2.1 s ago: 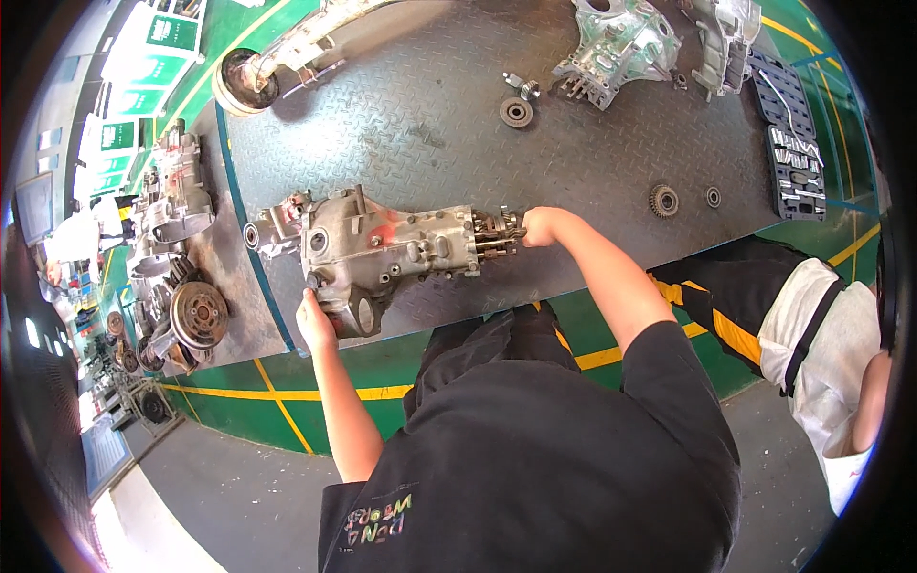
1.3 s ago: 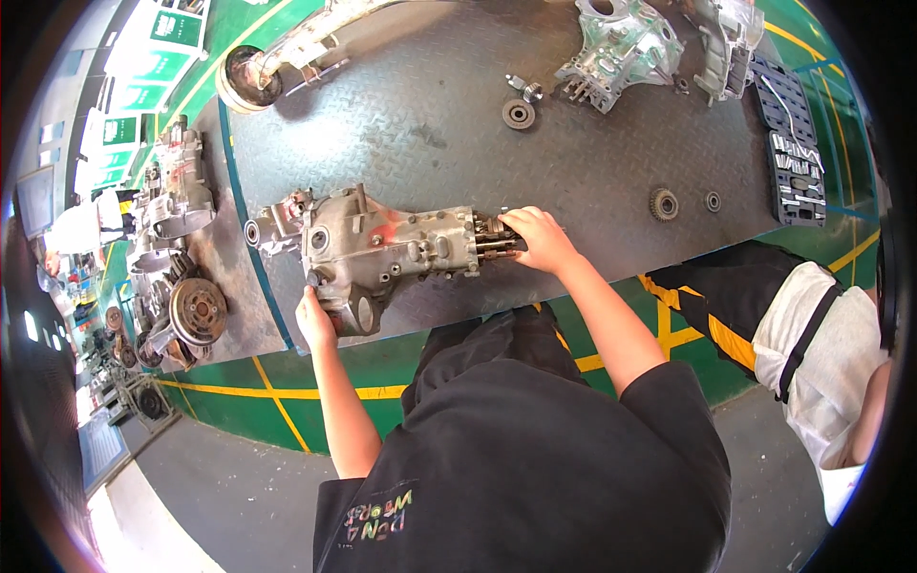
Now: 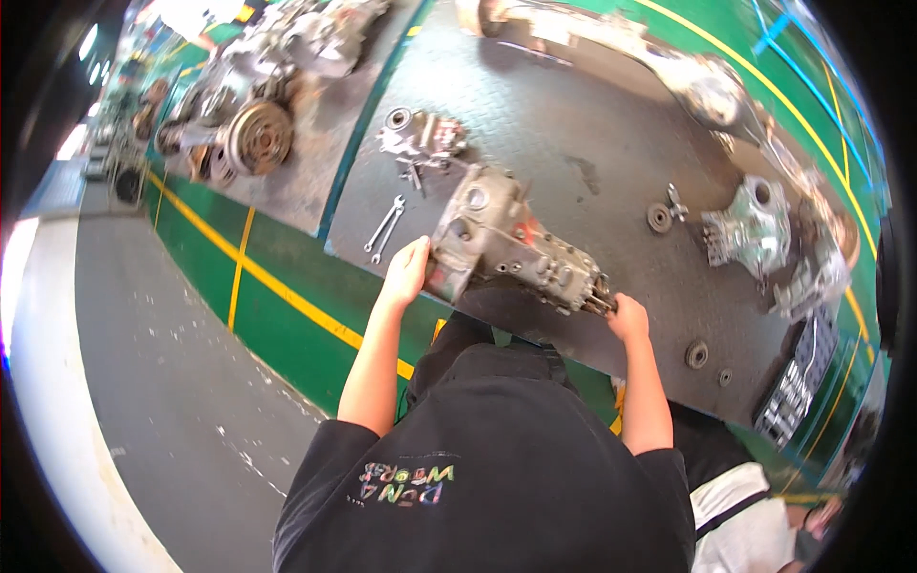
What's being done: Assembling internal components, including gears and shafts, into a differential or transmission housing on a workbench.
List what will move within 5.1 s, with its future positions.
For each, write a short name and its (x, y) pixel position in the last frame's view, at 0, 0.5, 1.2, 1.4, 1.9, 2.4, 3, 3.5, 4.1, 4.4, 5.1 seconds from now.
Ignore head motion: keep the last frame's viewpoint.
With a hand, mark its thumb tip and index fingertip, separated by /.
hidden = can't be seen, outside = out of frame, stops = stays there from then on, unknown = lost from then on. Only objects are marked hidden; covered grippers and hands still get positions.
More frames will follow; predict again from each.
larger silver combination wrench: (388, 235) (388, 235) (393, 238) (394, 238) (398, 227) (389, 199) (403, 200) stops
long steel bolt: hidden hidden hidden hidden hidden hidden hidden (543, 225) (539, 237) (530, 236) (519, 233)
left hand: (423, 241)/(428, 258) (391, 284)/(385, 284) (391, 263)/(385, 264) (388, 259)/(386, 263) (414, 261)/(411, 275) (423, 217)/(430, 230) (435, 223)/(440, 238) stops
right hand: (609, 314)/(615, 304) (598, 425)/(600, 433) (540, 420)/(537, 421) (539, 427)/(536, 430) (521, 275)/(529, 276) (521, 229)/(535, 236) (526, 232)/(541, 238) (563, 238)/(571, 236) (558, 240)/(567, 240) (548, 231)/(558, 234) (523, 237)/(535, 242)

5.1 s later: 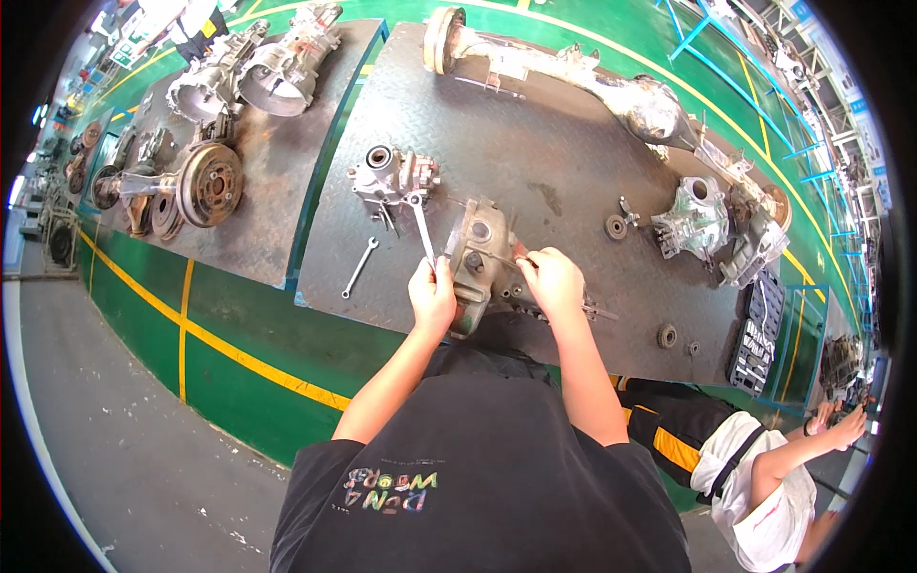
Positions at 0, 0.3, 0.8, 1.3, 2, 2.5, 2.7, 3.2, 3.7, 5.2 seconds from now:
larger silver combination wrench: (424, 233) (425, 233) (423, 234) (424, 234) (428, 234) (424, 228) (439, 228) stops

